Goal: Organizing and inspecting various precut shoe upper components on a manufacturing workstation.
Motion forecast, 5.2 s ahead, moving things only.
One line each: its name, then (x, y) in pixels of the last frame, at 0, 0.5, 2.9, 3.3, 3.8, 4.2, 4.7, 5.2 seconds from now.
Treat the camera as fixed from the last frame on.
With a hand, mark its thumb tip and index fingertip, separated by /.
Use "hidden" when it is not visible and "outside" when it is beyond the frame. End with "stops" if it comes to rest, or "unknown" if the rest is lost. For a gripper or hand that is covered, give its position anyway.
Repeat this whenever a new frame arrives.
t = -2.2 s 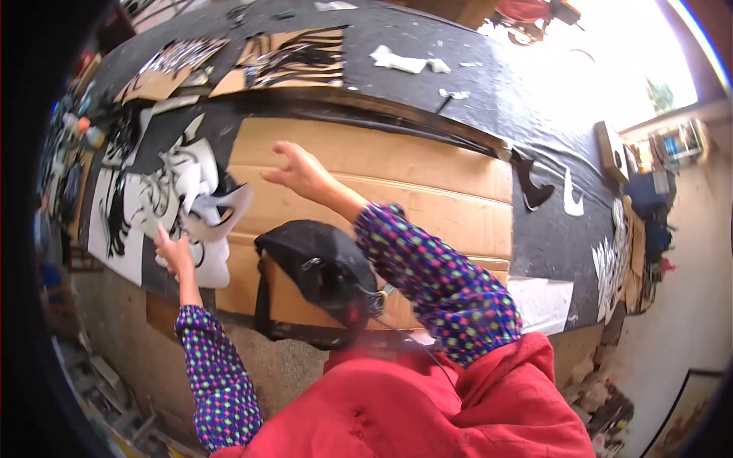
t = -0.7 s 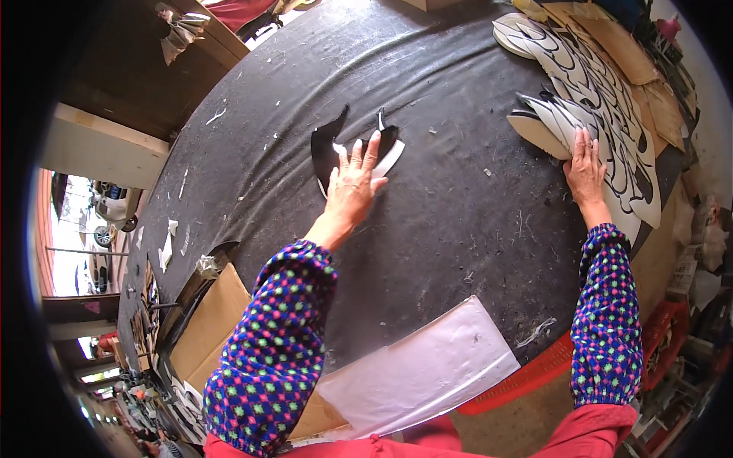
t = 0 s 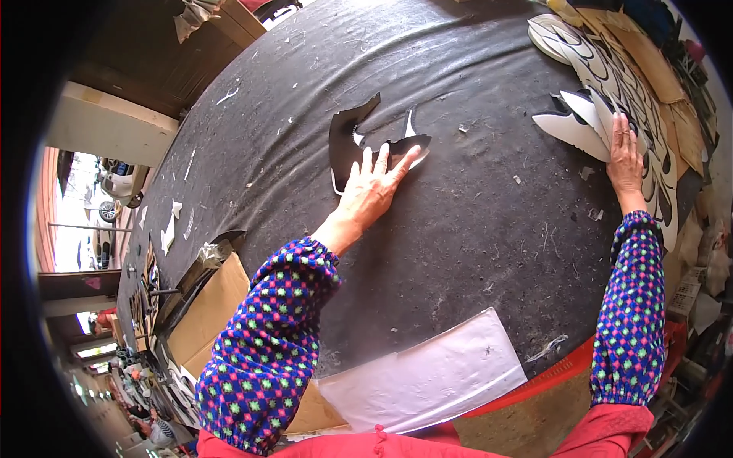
black U-shaped shoe upper piece: (346, 158) hidden (250, 291) (146, 399) (191, 373) (183, 376) (195, 382) (195, 382)
U-shaped shoe upper piece with white backing: (415, 156) (320, 206) (237, 285) (149, 401) (201, 373) (182, 370) (188, 373) (188, 373)
white-backed pointed shoe upper piece: (575, 135) (589, 111) (315, 314) (186, 388) hidden hidden hidden hidden
left hand: (387, 178)/(416, 148) (286, 234)/(287, 199) (259, 315)/(246, 299) (177, 415)/(159, 411) (186, 384)/(177, 376) (187, 383)/(190, 382) (177, 368)/(174, 368) (168, 368)/(166, 362)
right hand: (623, 147)/(616, 114) (639, 136)/(630, 97) (320, 306)/(309, 293) (194, 393)/(184, 392) (196, 377)/(190, 370) (185, 384)/(184, 378) (178, 371)/(171, 364) (177, 377)/(173, 369)

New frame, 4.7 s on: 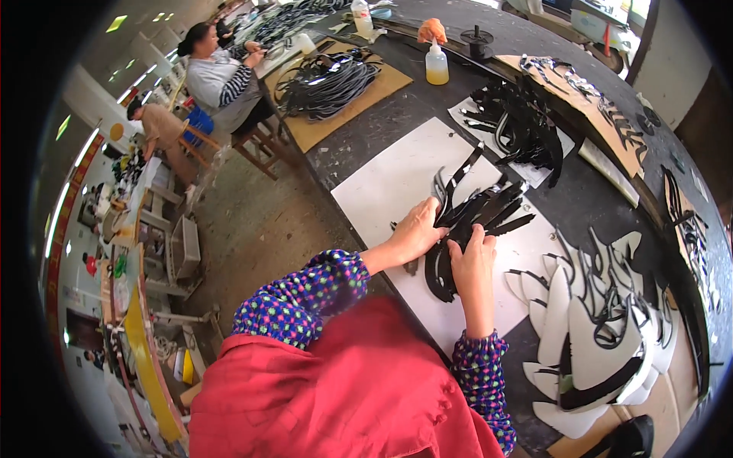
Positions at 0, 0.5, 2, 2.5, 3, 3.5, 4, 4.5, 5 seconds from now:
black U-shaped shoe upper piece: (596, 393) (596, 393) (596, 393) (596, 393) (596, 393) (588, 382) (489, 353) (591, 377) (525, 303)
U-shaped shoe upper piece with white backing: (596, 361) (596, 361) (596, 361) (596, 361) (594, 349) (666, 373) (585, 372) (575, 360) (575, 360)
curved glossy black strip: hidden hidden (479, 230) (476, 302) (459, 278) (459, 260) (459, 260) (451, 260) (424, 251)
curved grey-striped trim strips: (438, 200) (390, 170) (377, 155) (377, 155) (377, 155) (377, 155) (377, 155) (377, 155) hidden
left hand: (443, 229)/(431, 211) (401, 175)/(405, 164) (390, 186)/(398, 190) (443, 288)/(460, 287) (453, 276)/(469, 276) (544, 389)/(570, 368) (472, 340)/(483, 336) (459, 289)/(475, 286) (433, 273)/(446, 269)
right hand: (454, 244)/(481, 224) (416, 225)/(439, 215) (482, 261)/(479, 250) (515, 318)/(527, 312) (587, 347)/(607, 334) (678, 388)/(688, 383) (547, 350)/(574, 338) (592, 343)/(604, 340) (478, 308)/(485, 305)

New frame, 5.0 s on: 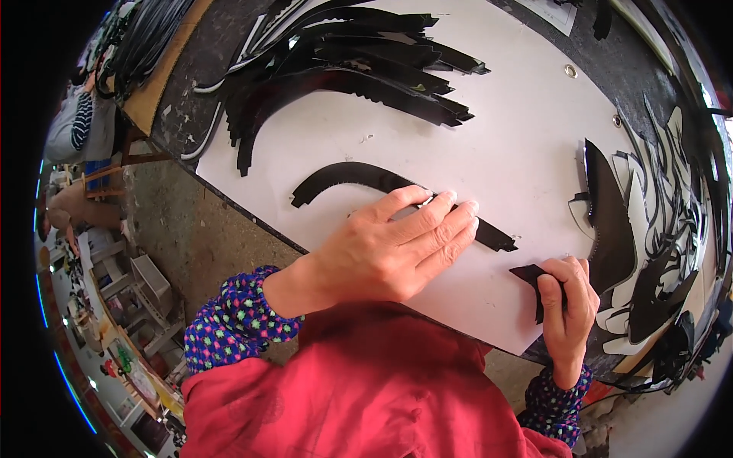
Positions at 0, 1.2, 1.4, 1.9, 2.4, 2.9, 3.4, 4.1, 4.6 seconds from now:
black U-shaped shoe upper piece: (607, 258) (605, 244) (606, 245) (608, 244) (608, 241) (610, 259) (600, 257) (600, 255) (590, 278)
curved glossy black strip: (401, 187) (404, 202) (405, 201) (402, 202) (407, 203) (404, 197) (392, 204) (390, 204) (404, 188)
left hand: (443, 241)/(464, 224) (452, 244)/(478, 237) (451, 246)/(477, 237) (452, 247)/(476, 237) (454, 249)/(487, 247) (447, 249)/(474, 238) (446, 255)/(478, 248) (461, 256)/(480, 238) (392, 229)/(431, 213)
right hand: (534, 276)/(543, 266) (531, 257)/(538, 261) (530, 255)/(537, 259) (532, 249)/(541, 255) (528, 250)/(538, 256) (522, 255)/(532, 258) (513, 257)/(521, 255) (515, 255)/(532, 241) (522, 166)/(522, 111)

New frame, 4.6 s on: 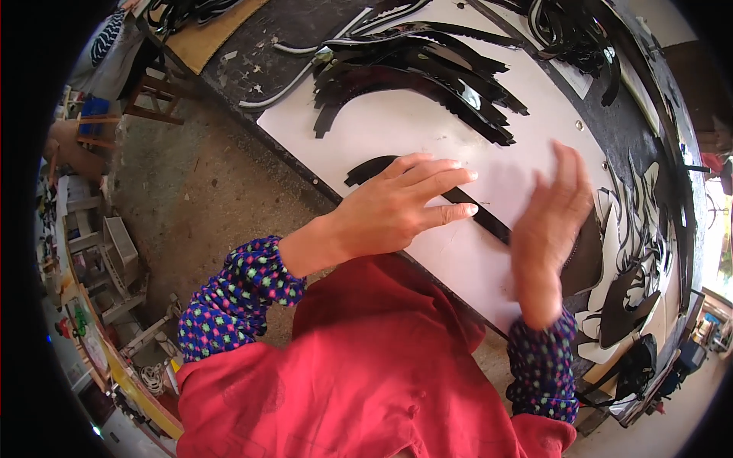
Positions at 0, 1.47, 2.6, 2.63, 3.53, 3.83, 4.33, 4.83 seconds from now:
U-shaped shoe upper piece with white backing: (621, 311) (620, 321) (614, 271) (578, 250) (597, 297) (577, 256) (572, 258) (575, 262)
curved glossy black strip: hidden hidden (463, 40) (463, 38) (433, 197) (420, 186) (420, 195) (424, 200)
right hand: (539, 185)/(550, 148) (606, 301)/(611, 293) (609, 328)/(621, 310) (569, 312)/(577, 294) (598, 284)/(612, 275) (525, 279)/(530, 276) (514, 277)/(517, 283) (517, 274)/(519, 283)

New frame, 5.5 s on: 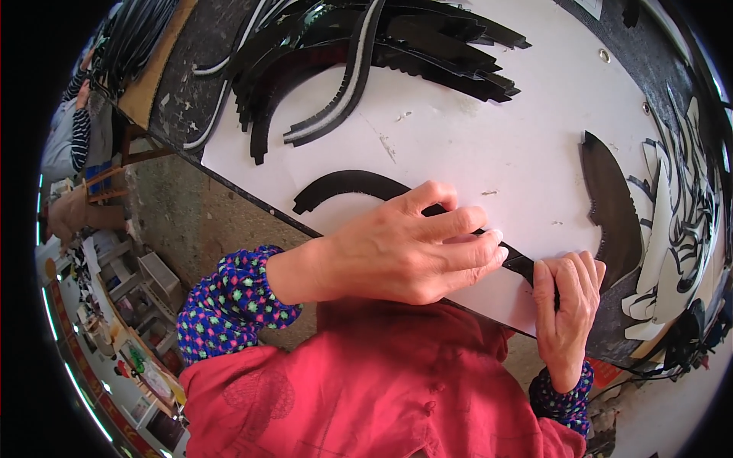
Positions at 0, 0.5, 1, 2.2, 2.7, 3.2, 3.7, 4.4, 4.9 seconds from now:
U-shaped shoe upper piece with white backing: (617, 246) (617, 250) (612, 245) (608, 263) (609, 254) (571, 240) (643, 296) hidden hidden
curved glossy black strip: (403, 194) (406, 198) (406, 196) (393, 167) (419, 197) (393, 200) (390, 213) (155, 8) hidden
left hand: (470, 264)/(491, 254) (470, 267)/(507, 264) (472, 262)/(510, 259) (446, 259)/(473, 257) (425, 217)/(431, 223) (475, 252)/(482, 264) (568, 320)/(629, 269) (139, 19)/(143, 1) outside
right hand: (539, 266)/(543, 274) (539, 270)/(544, 277) (536, 267)/(541, 274) (525, 166)/(531, 117) (531, 129)/(545, 89) (597, 171)/(623, 150) (703, 307)/(708, 270) (661, 263)/(668, 252) (703, 261)/(707, 268)

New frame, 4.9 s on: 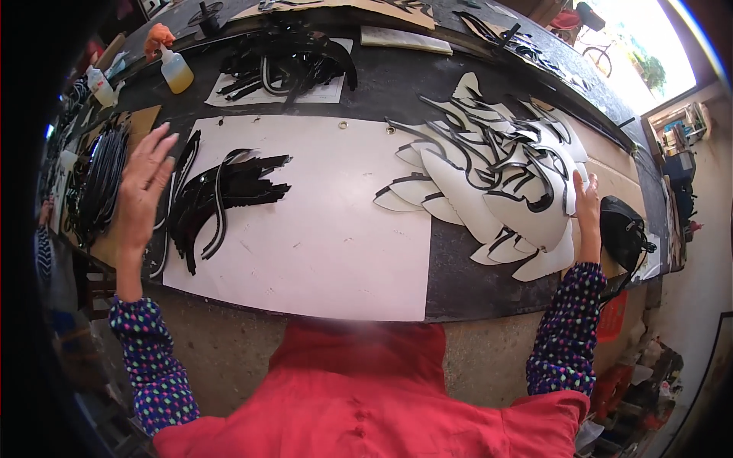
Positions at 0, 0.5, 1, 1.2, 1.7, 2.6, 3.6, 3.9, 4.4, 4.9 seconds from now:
glossy black U-shaped shoe upper piece: (567, 183) (559, 166) (647, 146) (444, 286) (360, 255) (419, 213) (414, 219) stops
wavy black strip with grey stripe: (219, 204) (219, 204) (219, 204) (219, 204) (219, 204) (238, 169) (238, 185) (220, 151) (243, 177) (248, 182)
curved glossy black strip: hidden hidden hidden hidden hidden (226, 180) (222, 175) (189, 153) (224, 165) (146, 151)
left hand: (167, 160)/(172, 136) (394, 273)/(417, 270) (451, 283)/(461, 257) (404, 232)/(422, 209) (352, 274)/(329, 216) (228, 151)/(228, 159) (227, 176)/(224, 173) (196, 145)/(200, 148) (221, 160)/(222, 163) (142, 144)/(152, 150)
right hand: (575, 171)/(592, 173) (555, 165)/(572, 149) (644, 156)/(667, 144) (488, 286)/(485, 280) (364, 273)/(365, 234) (387, 243)/(384, 237) (250, 188)/(255, 183) (265, 187)/(274, 181) (251, 176)/(259, 184) (255, 178)/(263, 187)

